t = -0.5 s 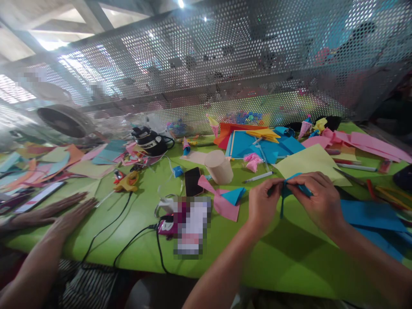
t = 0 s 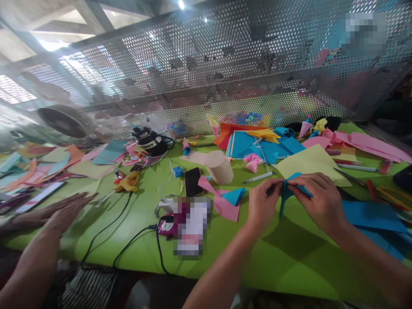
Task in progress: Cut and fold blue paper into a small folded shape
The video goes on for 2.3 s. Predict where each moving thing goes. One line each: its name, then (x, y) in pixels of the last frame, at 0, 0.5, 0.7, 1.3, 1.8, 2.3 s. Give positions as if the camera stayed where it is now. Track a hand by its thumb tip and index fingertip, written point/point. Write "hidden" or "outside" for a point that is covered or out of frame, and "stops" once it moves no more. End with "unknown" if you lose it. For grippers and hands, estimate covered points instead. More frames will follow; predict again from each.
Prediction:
left hand: (280, 185)/(286, 182) (287, 189)/(287, 182) (279, 188)/(285, 182) (280, 184)/(283, 182) (277, 182)/(276, 182) (277, 180)/(273, 181)

